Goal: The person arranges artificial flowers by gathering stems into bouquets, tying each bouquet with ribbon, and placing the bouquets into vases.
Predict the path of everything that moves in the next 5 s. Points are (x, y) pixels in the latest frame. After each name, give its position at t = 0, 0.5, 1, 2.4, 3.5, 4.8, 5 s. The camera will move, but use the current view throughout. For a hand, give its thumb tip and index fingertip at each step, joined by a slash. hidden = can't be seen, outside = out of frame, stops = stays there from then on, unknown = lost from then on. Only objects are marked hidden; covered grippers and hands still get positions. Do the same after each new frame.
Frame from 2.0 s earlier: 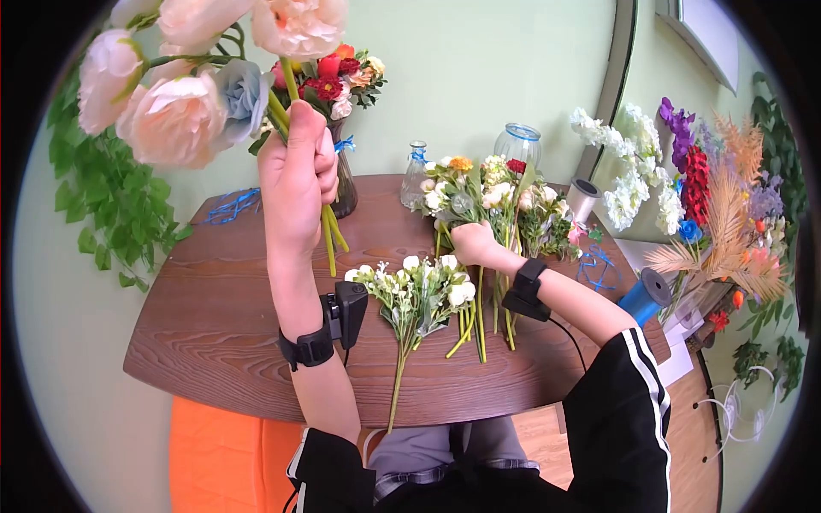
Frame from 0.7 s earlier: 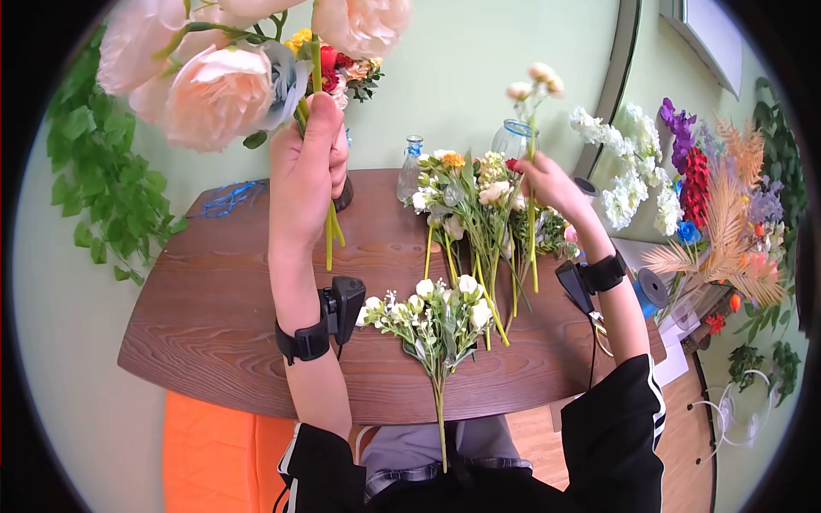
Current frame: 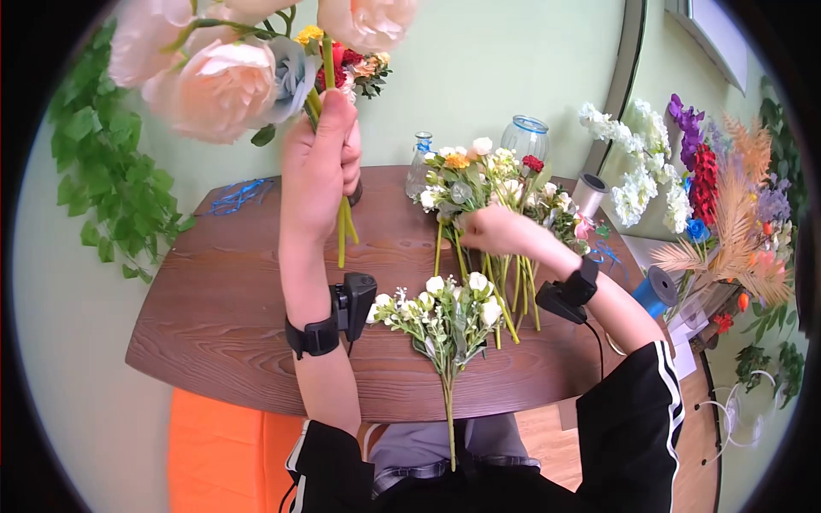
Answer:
pale pink peony bouquet: (275, 80) (239, 85) (258, 83) (304, 67) (410, 116) (331, 135) (330, 131)
pale pink peony stem: hidden (476, 241) (449, 206) (492, 178) (493, 95) hidden hidden
left hand: (332, 85)/(338, 142) (299, 91)/(317, 139) (316, 90)/(330, 144) (353, 95)/(357, 142) (453, 139)/(466, 136) (376, 133)/(377, 154) (379, 122)/(378, 158)
right hand: (464, 244)/(479, 231) (458, 260)/(469, 266) (451, 216)/(445, 219) (487, 203)/(488, 193) (476, 147)/(470, 134) (602, 211)/(607, 214) (604, 251)/(613, 258)

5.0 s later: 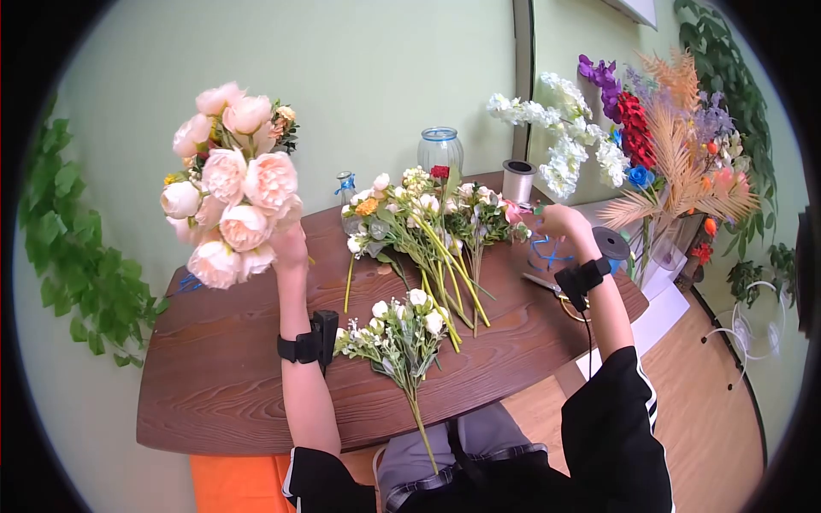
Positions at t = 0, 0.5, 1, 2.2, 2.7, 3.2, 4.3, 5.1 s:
pale pink peony bouquet: (244, 205) (227, 201) (270, 193) (376, 160) (384, 169) (297, 273) (278, 358) (273, 365)
blue ribbon piece: (546, 251) (548, 257) (518, 128) (338, 209) (325, 204) (267, 271) (296, 360) (296, 365)
left hand: (279, 187)/(287, 216) (271, 181)/(278, 213) (309, 193)/(311, 213) (373, 211)/(374, 193) (362, 194)/(363, 191) (293, 279)/(302, 282) (303, 366)/(310, 369) (299, 366)/(307, 373)
right hand: (534, 230)/(546, 234) (531, 247)/(536, 249) (525, 136)/(525, 142) (360, 190)/(361, 201) (372, 187)/(373, 204) (295, 300)/(298, 306) (318, 380)/(322, 355) (312, 364)/(310, 375)

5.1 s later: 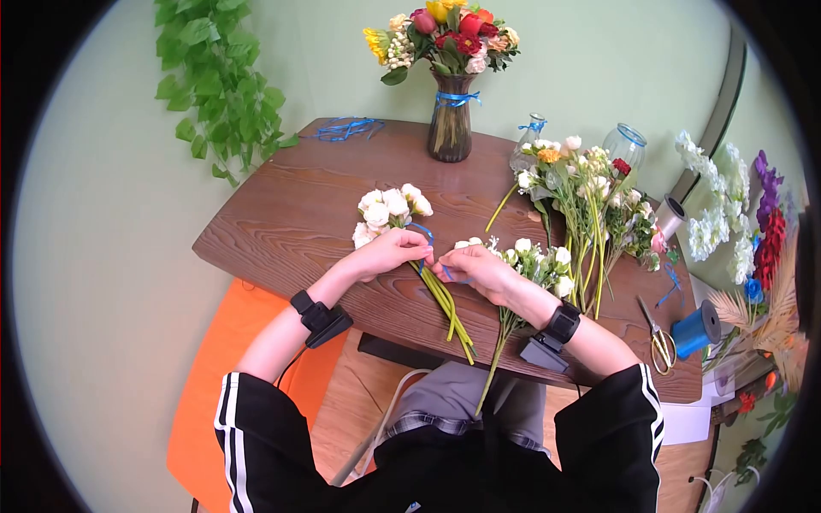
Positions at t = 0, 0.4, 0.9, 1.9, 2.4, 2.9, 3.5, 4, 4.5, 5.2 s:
pale pink peony bouquet: (403, 239) (402, 239) (407, 240) (408, 250) (403, 258) stops
blue ribbon piece: (427, 250) (434, 241) (434, 241) (445, 259) (434, 255) (430, 259) (430, 265) (435, 279) (442, 272) (427, 280)
left hand: (431, 252)/(432, 263) (434, 250)/(435, 261) (435, 261)/(437, 266) (448, 261)/(446, 258) (436, 244)/(434, 249) (431, 245)/(429, 252) (430, 253)/(424, 247) (434, 280)/(443, 260) (431, 280)/(442, 272) (424, 277)/(427, 276)
right hand: (444, 258)/(433, 266) (448, 250)/(443, 246) (434, 246)/(430, 245) (445, 262)/(450, 260) (443, 260)/(446, 259) (435, 270)/(440, 266) (442, 272)/(441, 270) (438, 271)/(436, 278) (439, 271)/(437, 276) (444, 271)/(442, 273)

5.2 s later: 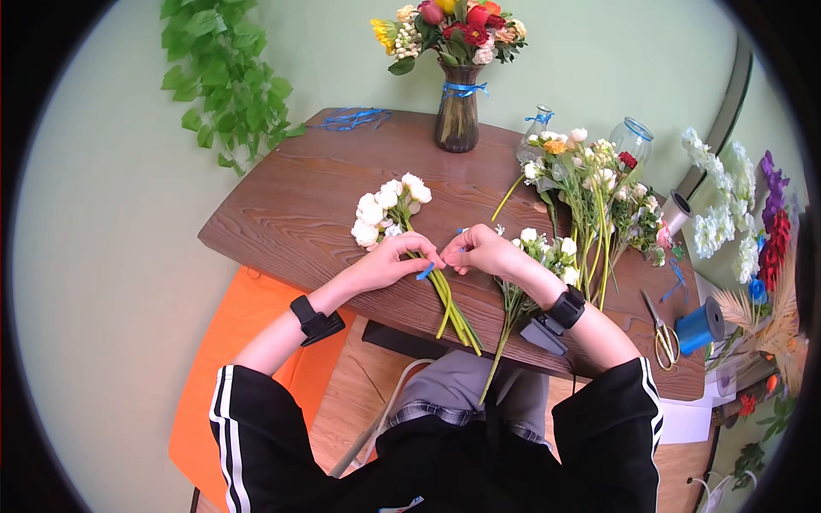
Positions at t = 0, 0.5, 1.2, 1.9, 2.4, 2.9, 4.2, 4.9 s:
blue ribbon piece: (432, 267) (440, 277) (438, 276) (436, 284) (442, 281) (445, 283) (445, 298) (445, 302)
left hand: (429, 263)/(432, 263) (418, 282)/(415, 287) (426, 285)/(419, 285) (421, 285)/(416, 288) (425, 273)/(433, 282) (422, 269)/(432, 272) (434, 291)/(426, 274) (439, 302)/(431, 293)
right hand: (449, 259)/(447, 260) (471, 272)/(465, 269) (454, 278)/(448, 267) (454, 286)/(460, 287) (455, 267)/(445, 274) (449, 266)/(443, 262) (443, 285)/(442, 282) (445, 288)/(440, 293)

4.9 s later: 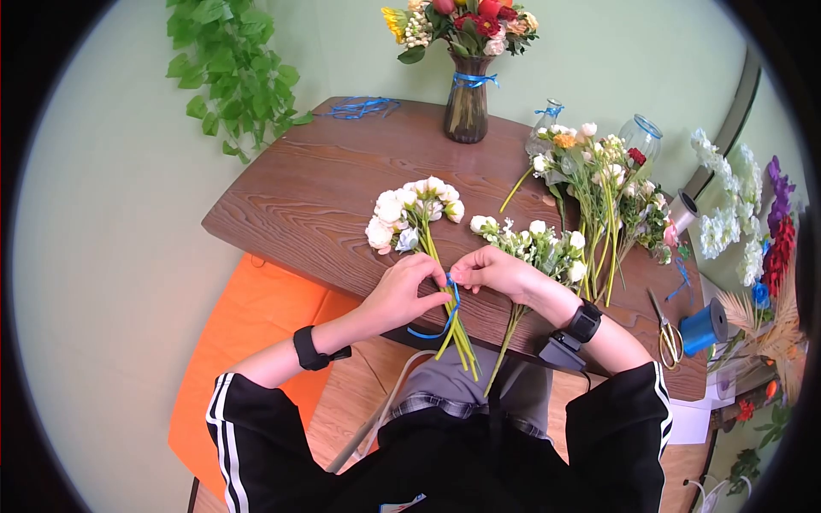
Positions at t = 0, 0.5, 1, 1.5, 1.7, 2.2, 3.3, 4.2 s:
pale pink peony bouquet: (422, 240) (422, 240) (422, 240) (422, 240) (437, 247) (457, 164) (614, 5) (576, 31)
blue ribbon piece: (453, 292) (452, 282) (447, 284) (450, 275) (440, 297) (448, 260) (592, 50) (563, 65)
left hand: (447, 292)/(439, 283) (436, 287)/(428, 285) (419, 298)/(411, 298) (408, 287)/(404, 293) (420, 275)/(419, 267) (459, 210)/(464, 202) (615, 23)/(612, 32) (581, 41)/(580, 49)
right hand: (454, 278)/(448, 283) (455, 279)/(453, 277) (466, 280)/(468, 269) (454, 249)/(466, 245) (431, 283)/(456, 268) (449, 225)/(454, 202) (579, 78)/(581, 78) (558, 87)/(561, 83)

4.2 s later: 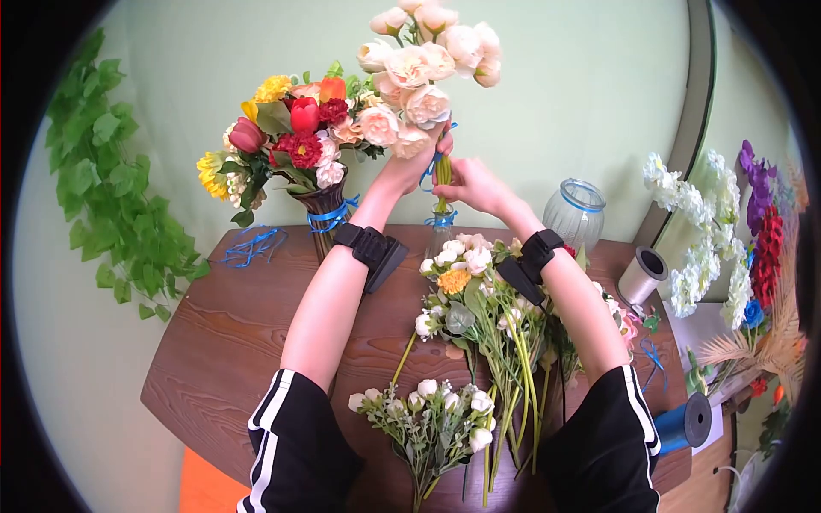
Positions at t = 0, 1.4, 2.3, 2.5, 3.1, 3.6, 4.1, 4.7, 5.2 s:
pale pink peony bouquet: (430, 105) (430, 146) (445, 170) (445, 168) (441, 202) stops
white rosebud bunch with greenery: (426, 433) (426, 433) (426, 433) (426, 433) (426, 433) (426, 433) (423, 423) (394, 359) (479, 185)
blue ribbon piece: (434, 160) (442, 192) (445, 214) (445, 215) (447, 220) (447, 220) (447, 220) (447, 220) hidden
left hand: (447, 115)/(451, 128) (452, 164)/(452, 171) (447, 189)/(446, 176) (440, 192)/(433, 172) (443, 225)/(425, 195) (348, 358)/(361, 294) (209, 488)/(208, 438) outside/(208, 512) (507, 335)/(518, 338)
right hand: (439, 190)/(443, 182) (455, 202)/(450, 199) (456, 196)/(455, 181) (453, 190)/(448, 177) (499, 243)/(502, 213) (466, 431)/(496, 423) (406, 499)/(432, 507) (407, 470)/(399, 479) (485, 397)/(476, 394)

